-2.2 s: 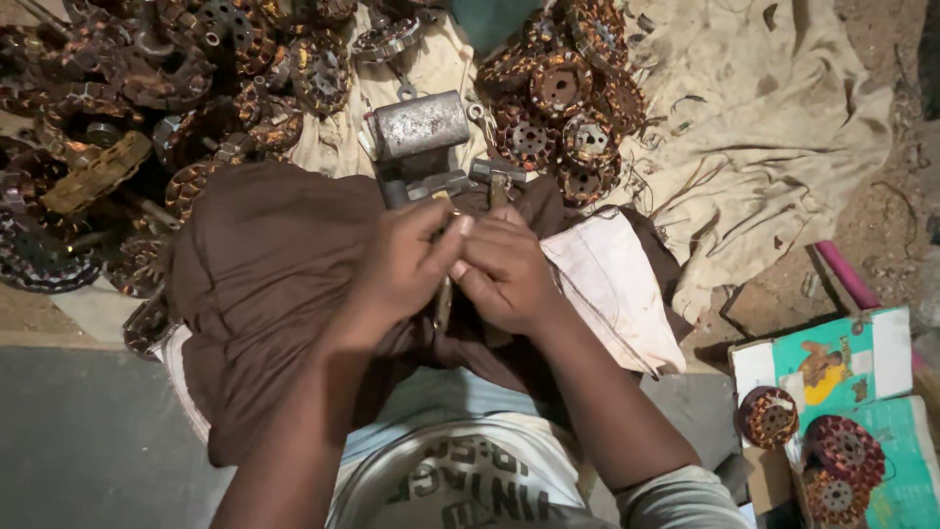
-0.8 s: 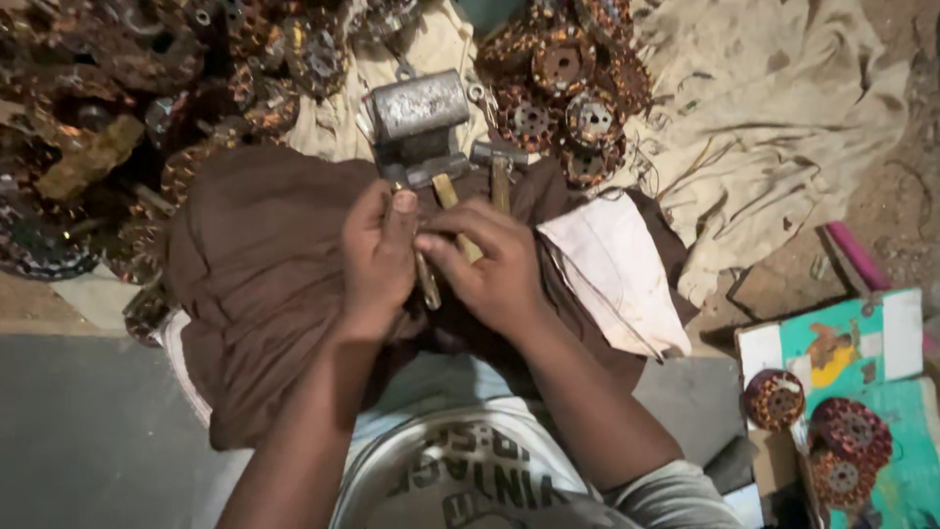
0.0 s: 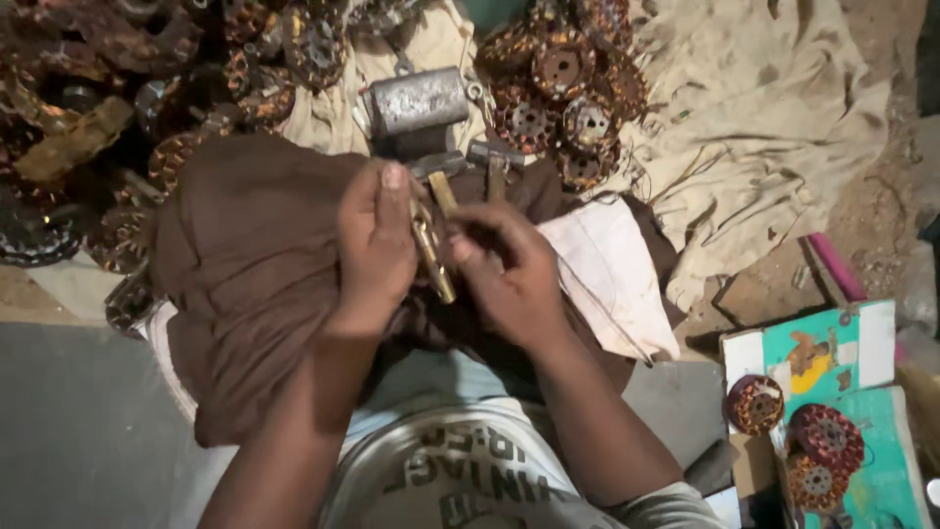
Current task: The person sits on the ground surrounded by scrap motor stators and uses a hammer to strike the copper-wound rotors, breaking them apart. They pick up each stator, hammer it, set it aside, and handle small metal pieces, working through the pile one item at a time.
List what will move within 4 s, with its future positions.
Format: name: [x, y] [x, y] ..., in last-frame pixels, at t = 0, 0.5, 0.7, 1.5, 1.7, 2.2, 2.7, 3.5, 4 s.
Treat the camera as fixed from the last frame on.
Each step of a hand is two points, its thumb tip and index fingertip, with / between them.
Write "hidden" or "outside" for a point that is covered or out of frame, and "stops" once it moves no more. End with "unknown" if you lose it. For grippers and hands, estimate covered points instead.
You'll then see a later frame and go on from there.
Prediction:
brass-colored metal shaft: [429, 251] [519, 234] [589, 155] [448, 99] [432, 140] [425, 203] [440, 216] [423, 215] [404, 200]
left hand: [395, 173]/[413, 198] [509, 258]/[491, 187] [441, 342]/[443, 263] [427, 303]/[423, 271] [419, 203]/[407, 164] [428, 188]/[429, 169] [458, 220]/[443, 192] [441, 212]/[427, 205] [430, 210]/[405, 205]
right hand: [464, 245]/[465, 211] [484, 267]/[467, 242] [535, 161]/[575, 123] [419, 126]/[435, 114] [426, 189]/[426, 161] [454, 269]/[466, 222] [478, 243]/[483, 226] [483, 217]/[478, 211] [448, 263]/[459, 257]

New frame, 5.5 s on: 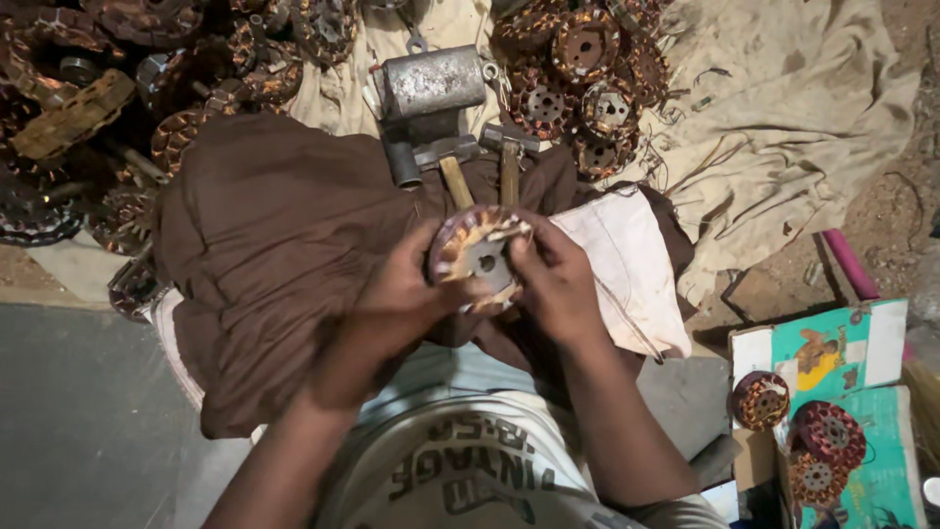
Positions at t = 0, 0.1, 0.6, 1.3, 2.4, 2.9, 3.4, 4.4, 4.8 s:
brass-colored metal shaft: hidden hidden hidden hidden [415, 288] [431, 313] [405, 304] [396, 293] [381, 278]
copper-wound stator with gray center: [480, 259] [470, 259] [444, 279] [448, 288] [460, 314] [484, 341] [455, 321] [461, 292] [597, 57]
left hand: [472, 276]/[468, 240] [477, 280]/[471, 234] [451, 284]/[452, 257] [443, 289]/[416, 262] [451, 319]/[444, 282] [475, 346]/[458, 308] [459, 325]/[433, 294] [434, 310]/[408, 286] [398, 286]/[399, 266]
right hand: [510, 243]/[505, 210] [498, 250]/[507, 207] [468, 269]/[484, 257] [481, 301]/[493, 307] [476, 288]/[487, 279] [614, 164]/[617, 172] [473, 316]/[476, 293] [483, 303]/[483, 264] [564, 181]/[538, 170]

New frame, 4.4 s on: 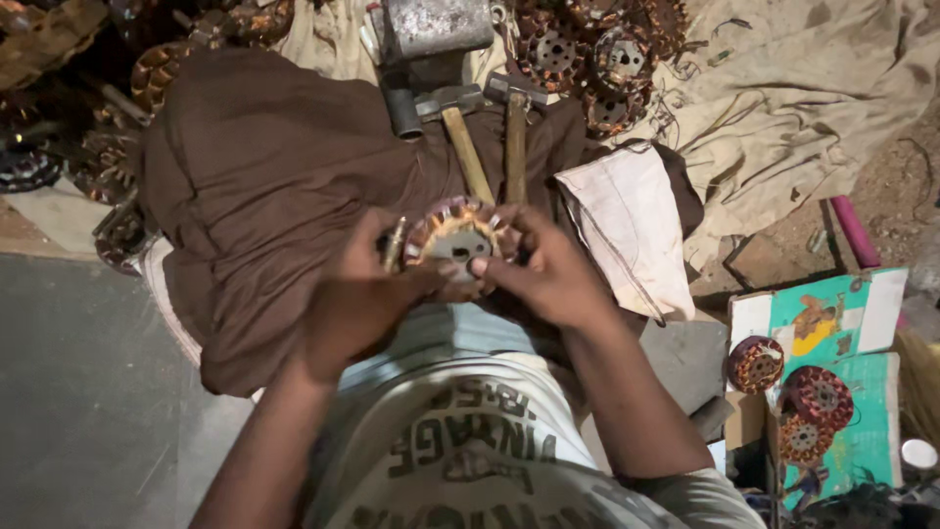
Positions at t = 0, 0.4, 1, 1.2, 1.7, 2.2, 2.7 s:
brass-colored metal shaft: [395, 245] [380, 229] [461, 170] [536, 13] hidden hidden hidden
copper-wound stator with gray center: [461, 250] outside stops
left hand: [435, 264]/[408, 239] [397, 238]/[398, 217] [362, 220]/[320, 149] [311, 193]/[280, 159] [338, 147]/[305, 104] outside outside
right hand: [485, 259]/[486, 219] [573, 132]/[546, 121] [528, 191]/[516, 210] [581, 27]/[562, 48] [519, 121]/[538, 83] [541, 193]/[564, 166] [530, 198]/[557, 164]

